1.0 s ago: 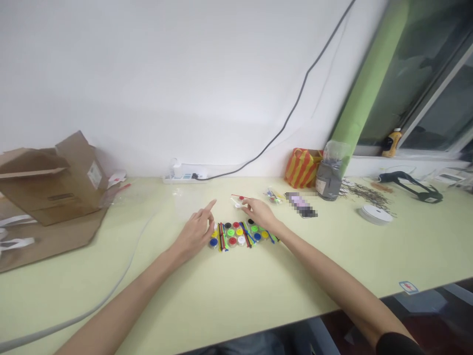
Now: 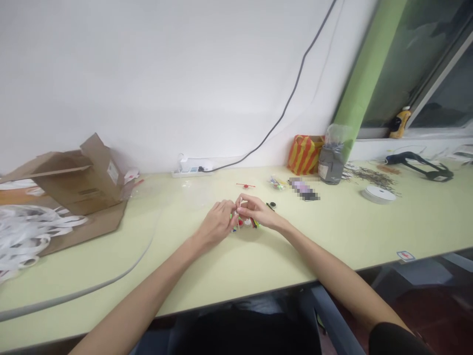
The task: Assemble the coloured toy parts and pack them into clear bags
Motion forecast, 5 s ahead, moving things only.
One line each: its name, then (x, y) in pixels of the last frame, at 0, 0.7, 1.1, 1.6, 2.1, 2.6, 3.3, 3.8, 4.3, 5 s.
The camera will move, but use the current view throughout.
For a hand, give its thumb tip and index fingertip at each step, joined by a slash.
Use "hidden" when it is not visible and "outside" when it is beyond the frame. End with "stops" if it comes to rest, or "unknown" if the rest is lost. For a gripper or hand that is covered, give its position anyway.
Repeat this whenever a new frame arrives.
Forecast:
white toy disc: (234, 210) (218, 205) (220, 206) (219, 204) (224, 208) (233, 214) (235, 216) (285, 207) (280, 207) (279, 208)
white toy stick: (239, 205) (273, 200) (272, 201) (271, 205) (273, 210) hidden hidden (273, 213) stops
left hand: (237, 214)/(238, 215) (220, 204)/(221, 205) (222, 204)/(222, 205) (223, 205)/(222, 204) (227, 209)/(225, 208) (237, 218)/(233, 214) (241, 223)/(237, 211) (223, 207)/(225, 192) (224, 208)/(227, 193) (225, 209)/(228, 195)
right hand: (237, 211)/(239, 210) (266, 201)/(274, 202) (269, 197)/(275, 203) (269, 206)/(274, 208) (268, 206)/(273, 208) (239, 211)/(240, 215) (236, 216)/(238, 216) (287, 210)/(288, 210) (282, 212)/(281, 210) (280, 212)/(281, 208)

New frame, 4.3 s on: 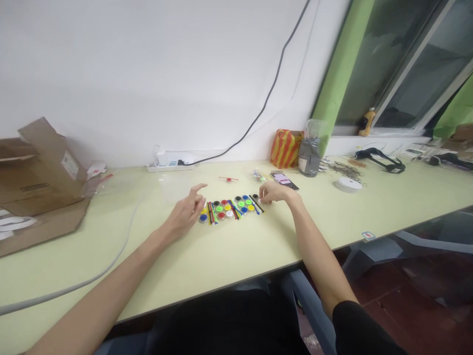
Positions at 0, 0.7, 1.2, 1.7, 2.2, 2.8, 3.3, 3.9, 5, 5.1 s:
red toy disc: (229, 179) (229, 179) (229, 179) (227, 178) (210, 197) (216, 204) (199, 200) stops
red toy stick: (228, 178) (228, 178) (228, 178) (225, 178) (207, 197) (218, 200) (250, 188) (252, 197) (252, 198) (253, 201)
left hand: (203, 201)/(207, 186) (204, 202)/(208, 188) (204, 201)/(208, 188) (200, 201)/(205, 190) (212, 205)/(213, 194) (218, 210)/(217, 213) (206, 201)/(204, 204) stops
right hand: (264, 204)/(262, 202) (262, 204)/(263, 200) (265, 195)/(261, 194) (228, 181)/(227, 180) (213, 201)/(217, 198) (222, 200)/(225, 201) (250, 188)/(256, 195) (253, 197)/(259, 202) stops

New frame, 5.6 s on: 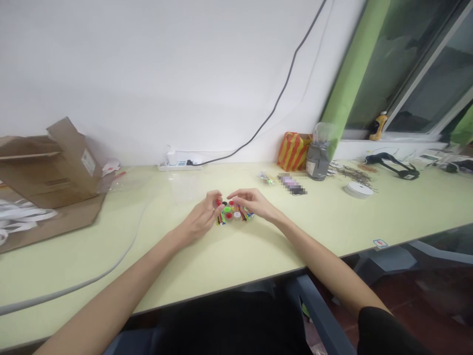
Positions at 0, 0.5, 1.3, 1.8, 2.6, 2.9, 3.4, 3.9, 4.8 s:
red toy disc: (220, 201) (226, 209) (276, 210) (272, 207) stops
clear plastic bag: (267, 178) (267, 178) (267, 178) (267, 178) (267, 178) (258, 178) (248, 187) (240, 188) (238, 190)
blue disc on a stick: hidden hidden hidden hidden hidden hidden (246, 186) (235, 185) (235, 189)
green disc on a stick: hidden hidden hidden hidden hidden hidden (255, 186) (246, 193) (247, 187)
left hand: (223, 206)/(223, 197) (230, 212)/(233, 193) (206, 203)/(215, 191) (210, 204)/(216, 198) (203, 205)/(214, 186) (197, 201)/(207, 182) (202, 204)/(208, 186) (204, 206)/(213, 192) (202, 205)/(212, 199)
right hand: (233, 200)/(229, 202) (226, 210)/(226, 211) (273, 212)/(277, 212) (273, 209)/(278, 208) (275, 189)/(275, 182) (259, 183)/(258, 178) (265, 180)/(261, 179) (257, 187)/(255, 183) (253, 184)/(252, 184)

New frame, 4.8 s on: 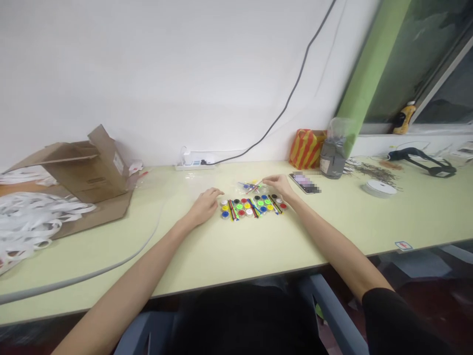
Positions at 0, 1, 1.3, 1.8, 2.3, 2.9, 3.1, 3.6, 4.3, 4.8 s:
clear plastic bag: (250, 187) (205, 190) (205, 188) (211, 185) (208, 181) (196, 185) (196, 183) stops
yellow disc on a stick: hidden (246, 182) (246, 182) (246, 182) (246, 182) (246, 182) (246, 182) (245, 181) (253, 186) (259, 189)
left hand: (216, 202)/(225, 196) (233, 203)/(233, 202) (226, 197)/(231, 203) (223, 196)/(220, 200) (209, 186)/(207, 196) (203, 194)/(206, 187) (207, 199)/(208, 191) stops
right hand: (264, 182)/(263, 182) (235, 193)/(244, 178) (235, 188)/(238, 176) (236, 192)/(236, 186) (250, 180)/(253, 173) (257, 177)/(258, 164) (247, 188)/(245, 178) (250, 183)/(247, 181) (254, 172)/(250, 172) (245, 169)/(243, 167)

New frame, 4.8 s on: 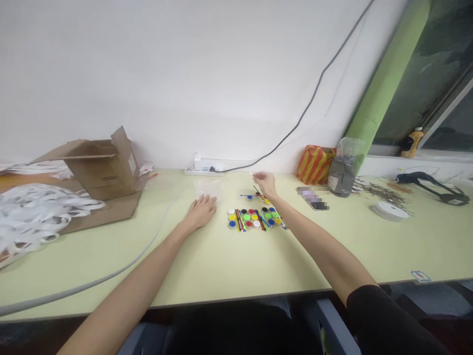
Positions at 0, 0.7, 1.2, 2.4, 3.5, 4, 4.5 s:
white toy disc: (254, 177) (282, 182) hidden hidden hidden (293, 205) (293, 205)
white toy stick: (253, 176) (281, 181) hidden hidden hidden (294, 205) (293, 205)
right hand: (254, 178)/(252, 177) (281, 182)/(280, 176) (270, 201)/(266, 196) (285, 192)/(278, 189) (285, 202)/(282, 202) (289, 218)/(293, 213) (288, 218)/(292, 213)

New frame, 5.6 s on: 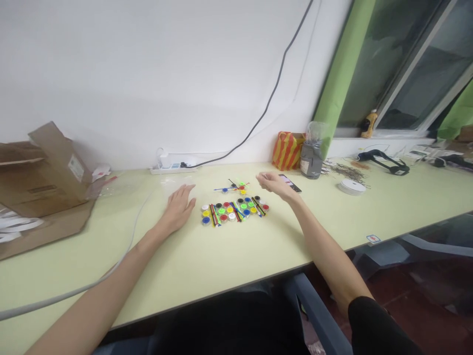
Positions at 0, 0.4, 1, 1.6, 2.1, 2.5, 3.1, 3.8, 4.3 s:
white toy disc: (260, 177) (206, 197) (210, 198) (205, 202) (197, 206) (197, 208) stops
white toy stick: (260, 177) (208, 194) (213, 195) (208, 197) (217, 189) stops
left hand: (195, 198)/(196, 187) (214, 206)/(207, 204) (211, 203)/(213, 202) (203, 200)/(203, 208) (201, 208)/(203, 206) (200, 209)/(200, 208) (202, 211)/(202, 212) stops
right hand: (256, 175)/(265, 185) (204, 191)/(208, 201) (207, 196)/(214, 199) (203, 201)/(212, 204) (214, 189)/(220, 195) stops

